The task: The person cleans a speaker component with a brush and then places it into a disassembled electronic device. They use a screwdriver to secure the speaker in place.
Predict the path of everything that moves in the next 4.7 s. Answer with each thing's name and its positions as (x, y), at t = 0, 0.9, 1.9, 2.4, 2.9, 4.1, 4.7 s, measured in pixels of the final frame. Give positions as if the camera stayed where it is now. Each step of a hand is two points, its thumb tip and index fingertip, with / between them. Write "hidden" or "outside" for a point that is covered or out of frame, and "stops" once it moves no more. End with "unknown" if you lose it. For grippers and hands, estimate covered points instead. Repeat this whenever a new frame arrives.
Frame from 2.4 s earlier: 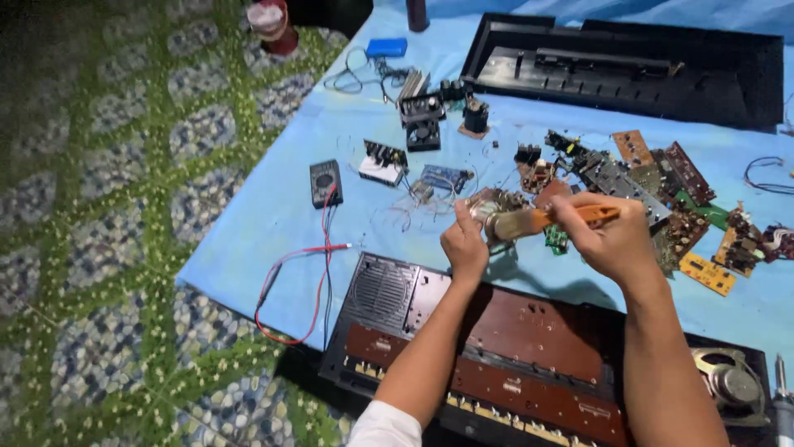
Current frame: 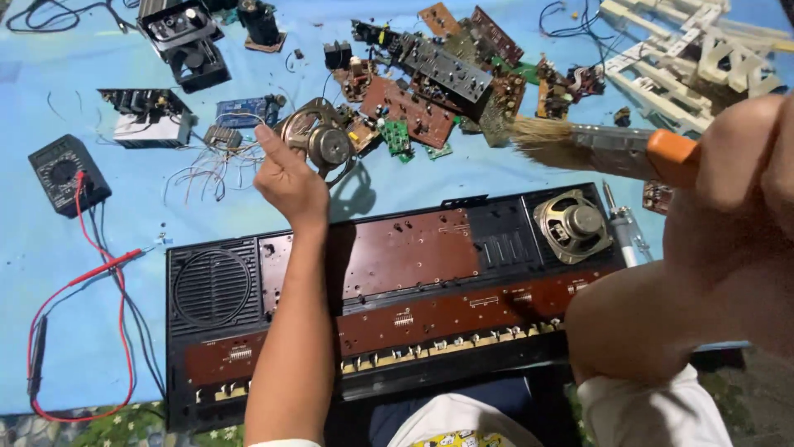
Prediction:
round metal speaker without cone: (318, 140) (318, 128) (320, 132) (343, 144) (333, 148) (330, 147) (339, 151)
orange-handled paintbrush: (645, 151) (362, 142) (405, 177) (457, 148) hidden (394, 124) (416, 111)
left hand: (264, 133)/(309, 142) (257, 120)/(318, 144) (244, 137)/(306, 139) (264, 114)/(321, 137) (247, 122)/(315, 85) (241, 134)/(301, 98) (253, 123)/(322, 96)
right hand: (766, 225)/outside (339, 108)/(352, 145) (374, 141)/(393, 175) (371, 161)/(365, 113) (366, 146)/(370, 146) (384, 98)/(390, 126) (404, 83)/(411, 122)

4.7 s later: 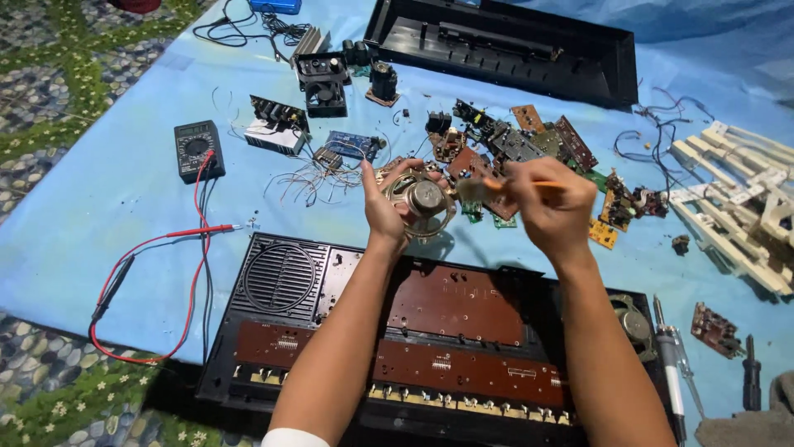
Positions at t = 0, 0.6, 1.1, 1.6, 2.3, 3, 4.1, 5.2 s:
round metal speaker without cone: (419, 202) (442, 214) (446, 217) (441, 211) (411, 199) (427, 204) (412, 203) (412, 203)
orange-handled paintbrush: (506, 189) (489, 201) (507, 192) (518, 196) (486, 198) (464, 206) (457, 235) (497, 237)
left hand: (363, 160)/(420, 157) (416, 167)/(468, 172) (421, 174)/(464, 175) (393, 165)/(460, 165) (349, 164)/(411, 153) (374, 165)/(432, 164) (348, 161)/(415, 162) (346, 163)/(409, 160)
right hand: (510, 165)/(503, 195) (512, 164)/(499, 190) (539, 155)/(519, 184) (534, 154)/(522, 194) (492, 180)/(487, 210) (466, 184)/(452, 209) (466, 193)/(460, 232) (448, 222)/(444, 196)

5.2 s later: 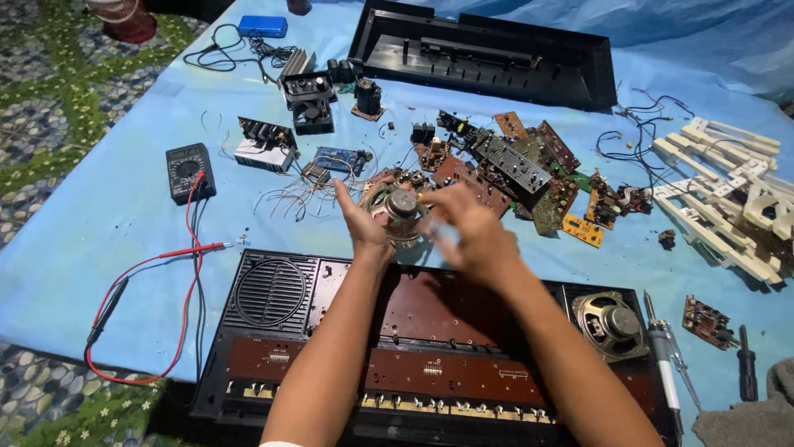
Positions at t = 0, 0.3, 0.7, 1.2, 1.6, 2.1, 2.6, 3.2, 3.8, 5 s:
round metal speaker without cone: (398, 211) (400, 207) (440, 182) (406, 204) (411, 207) (418, 213) (429, 220) (430, 216) (423, 206) (403, 199)
orange-handled paintbrush: (481, 240) (491, 240) (485, 239) (478, 236) (481, 230) (488, 218) (486, 207) (483, 192) (487, 192) (466, 215)
left hand: (331, 175)/(394, 170) (353, 174)/(391, 178) (369, 166)/(406, 153) (352, 176)/(397, 168) (350, 165)/(424, 165) (356, 166)/(432, 160) (398, 163)/(447, 190) (401, 170)/(433, 178) (378, 163)/(430, 176) (363, 157)/(380, 158)
right hand: (432, 228)/(428, 202) (410, 249)/(408, 219) (473, 190)/(473, 193) (447, 207)/(445, 206) (448, 206)/(448, 204) (455, 199)/(458, 194) (476, 186)/(464, 190) (513, 163)/(491, 185) (480, 189)/(474, 195) (478, 183)/(467, 214)

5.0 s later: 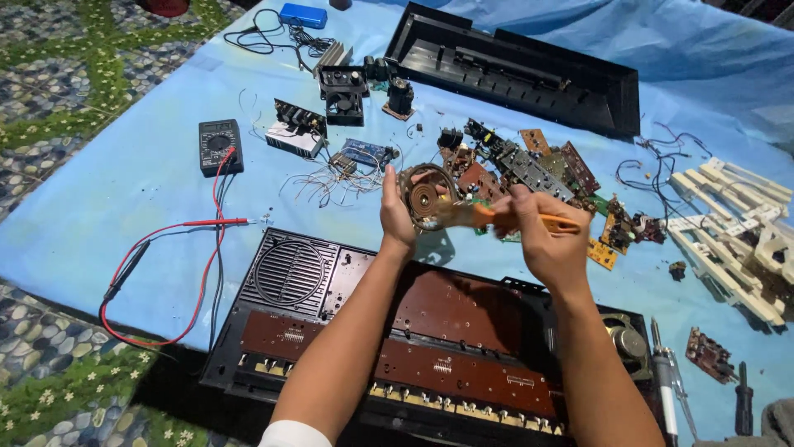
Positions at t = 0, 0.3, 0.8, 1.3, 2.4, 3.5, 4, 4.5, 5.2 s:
round metal speaker without cone: (428, 197) (429, 200) (430, 198) (439, 203) (429, 202) (439, 204) (444, 206) stops
orange-handled paintbrush: (494, 217) (504, 211) (483, 222) (470, 227) (484, 230) (503, 228) (482, 221) (497, 206) (508, 234)
left hand: (397, 151)/(407, 155) (393, 162)/(421, 165) (397, 157)/(431, 162) (418, 155)/(433, 169) (394, 167)/(433, 176) (407, 164)/(450, 177) (417, 163)/(436, 169) (410, 167)/(430, 174) (413, 170)/(453, 184)
right hand: (508, 188)/(493, 217) (509, 186)/(500, 216) (492, 194)/(488, 217) (477, 213)/(473, 224) (488, 244)/(482, 247) (504, 218)/(500, 218) (486, 215)/(484, 225) (503, 198)/(494, 215) (515, 195)/(508, 227)

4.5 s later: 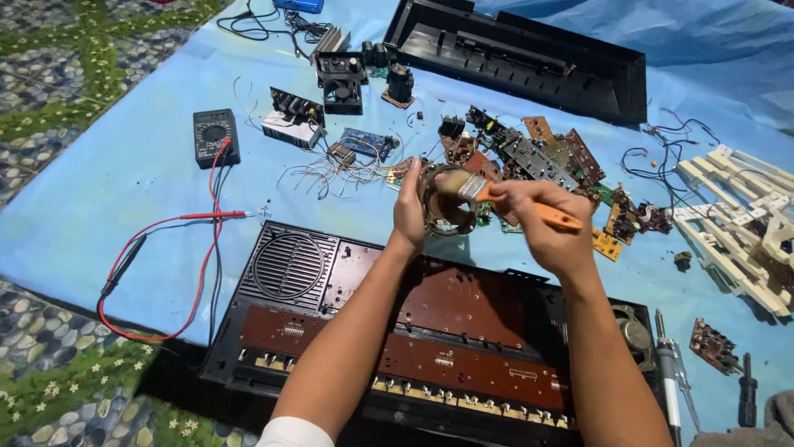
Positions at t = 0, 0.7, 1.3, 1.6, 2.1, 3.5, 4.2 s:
round metal speaker without cone: (447, 202) (445, 201) (439, 195) (434, 197) (370, 273) (294, 267) (275, 272)
orange-handled paintbrush: (499, 197) (510, 226) (547, 212) (517, 207) stops
left hand: (411, 157)/(431, 165) (414, 161)/(455, 175) (399, 167)/(439, 171) (418, 172)/(443, 191) (372, 268)/(371, 251) (236, 329)/(216, 309) (248, 325)/(223, 299)
right hand: (506, 190)/(496, 207) (518, 187)/(511, 220) (544, 182)/(559, 182) (550, 212)/(586, 186) (430, 380)/(429, 316) (314, 251)/(309, 246) (292, 271)/(297, 253)

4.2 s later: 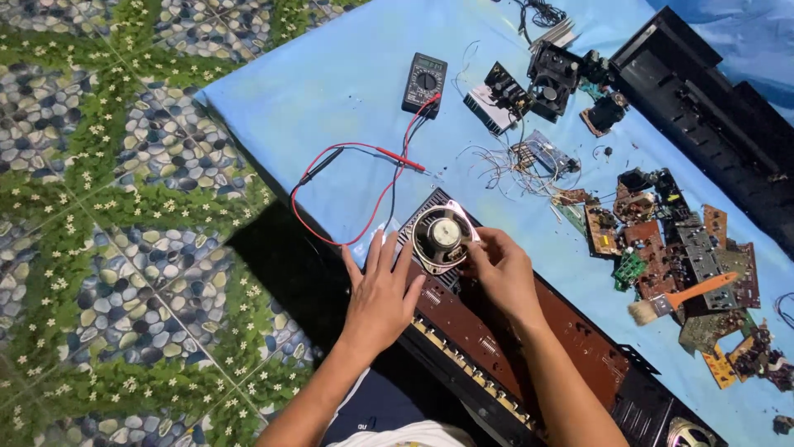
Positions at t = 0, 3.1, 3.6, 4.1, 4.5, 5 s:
round metal speaker without cone: (443, 236) (494, 275) (494, 275) (494, 275) (494, 275) (488, 268)
thin clear-handled screwdriver: outside outside outside outside (701, 385) (491, 255)
right hand: (470, 248)/(474, 232) outside outside outside (698, 415)/(700, 400) (480, 287)/(506, 257)

